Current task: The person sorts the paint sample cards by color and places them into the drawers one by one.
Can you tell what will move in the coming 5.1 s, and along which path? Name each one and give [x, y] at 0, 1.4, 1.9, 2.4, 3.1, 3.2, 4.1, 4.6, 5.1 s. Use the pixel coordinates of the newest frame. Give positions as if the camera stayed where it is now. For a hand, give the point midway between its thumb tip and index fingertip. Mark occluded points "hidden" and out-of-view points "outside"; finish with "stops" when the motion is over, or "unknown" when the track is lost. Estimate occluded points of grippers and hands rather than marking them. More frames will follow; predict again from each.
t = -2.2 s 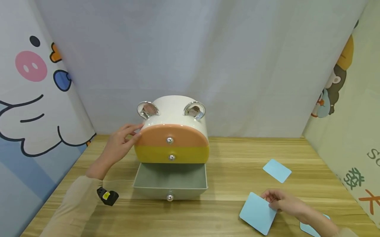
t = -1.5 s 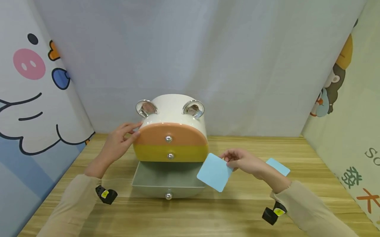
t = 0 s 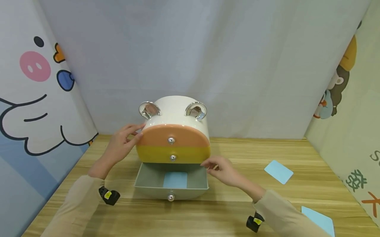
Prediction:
light blue paint sample card: [319, 222] [317, 222] [315, 224] [299, 207] [236, 170] [228, 168] [192, 174] [184, 179] [175, 180]
right hand: [202, 166] [306, 213] [301, 212] [291, 189] [234, 155] [226, 153] [194, 160] [190, 165] [206, 158]

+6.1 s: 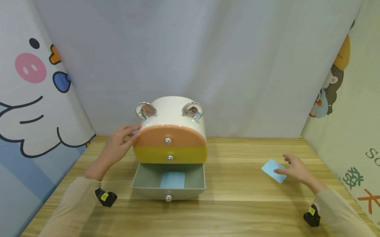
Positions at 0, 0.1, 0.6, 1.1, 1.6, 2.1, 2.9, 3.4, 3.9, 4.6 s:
light blue paint sample card: [275, 170] [275, 170] [275, 169] [277, 171] [271, 170] [250, 163] [200, 171] [190, 175] [185, 179] [182, 179]
right hand: [270, 160] [271, 163] [272, 168] [272, 168] [270, 161] [250, 152] [204, 158] [193, 163] [190, 167] [183, 180]

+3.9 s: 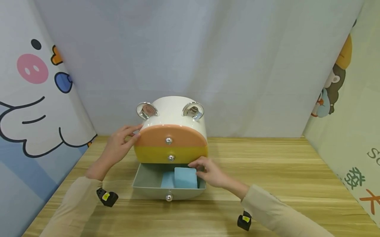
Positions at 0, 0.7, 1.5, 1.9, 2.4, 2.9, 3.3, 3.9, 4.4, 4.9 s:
gray-green drawer with silver knob: [170, 187] [170, 187] [170, 187] [170, 187] [170, 187] [170, 186] [170, 186] [170, 184] [172, 174] [172, 169]
right hand: [191, 167] [184, 179] [168, 198] [168, 195] [168, 193] [170, 195] [170, 193] [169, 190] [172, 178] [172, 171]

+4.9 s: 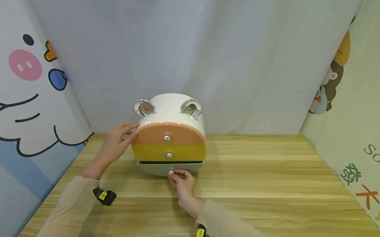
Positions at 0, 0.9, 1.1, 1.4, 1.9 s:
right hand: [170, 169] [171, 166] [177, 165] [197, 161] unknown

